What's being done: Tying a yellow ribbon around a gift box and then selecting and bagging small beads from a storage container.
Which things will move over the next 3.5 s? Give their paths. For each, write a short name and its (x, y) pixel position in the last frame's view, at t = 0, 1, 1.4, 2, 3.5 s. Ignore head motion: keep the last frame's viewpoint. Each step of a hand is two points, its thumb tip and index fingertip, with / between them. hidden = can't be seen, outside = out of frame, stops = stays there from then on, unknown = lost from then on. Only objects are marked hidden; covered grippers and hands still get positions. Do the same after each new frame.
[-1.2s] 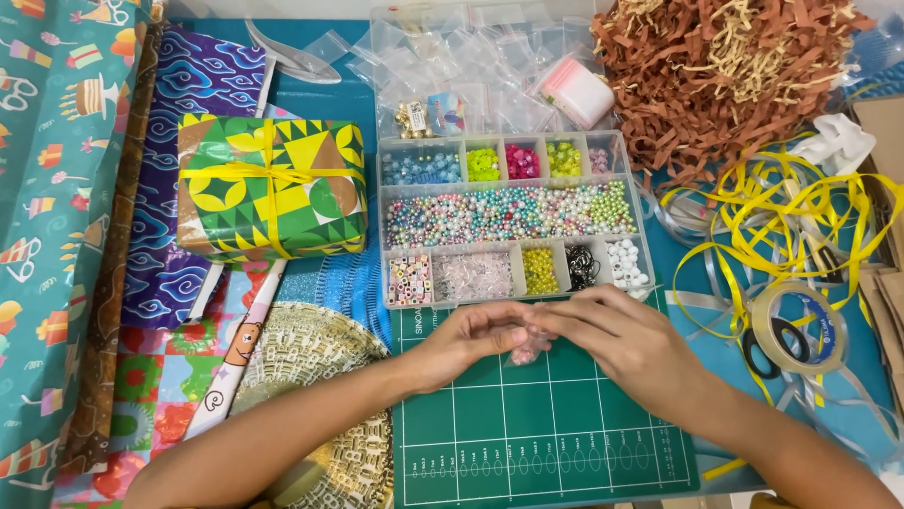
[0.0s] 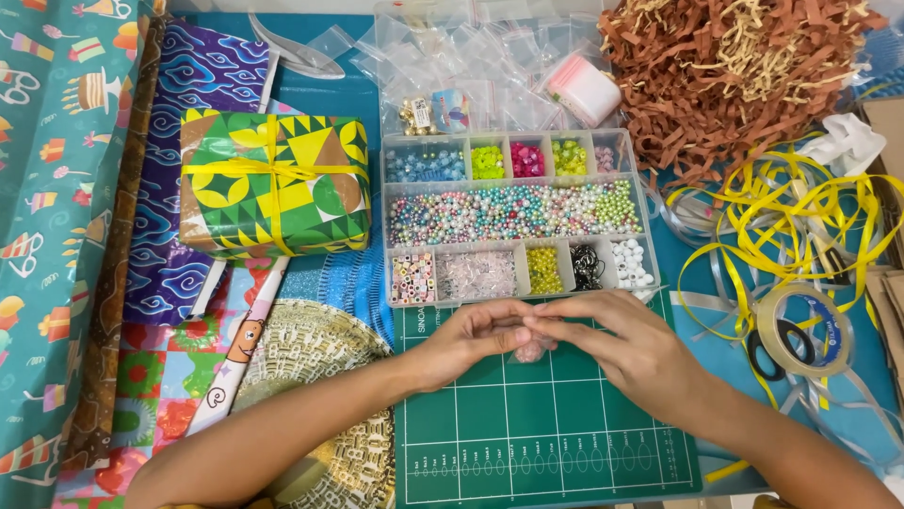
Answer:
small clear bag of pink beads: (533, 345) (532, 343) (535, 326) (536, 333) (557, 337)
left hand: (527, 337)/(547, 327) (526, 334)/(551, 318) (538, 349)/(552, 309) (541, 346)/(551, 337) (552, 386)/(547, 327)
right hand: (571, 334)/(538, 322) (559, 342)/(543, 325) (548, 326)/(549, 322) (546, 327)/(546, 323) (586, 327)/(582, 294)

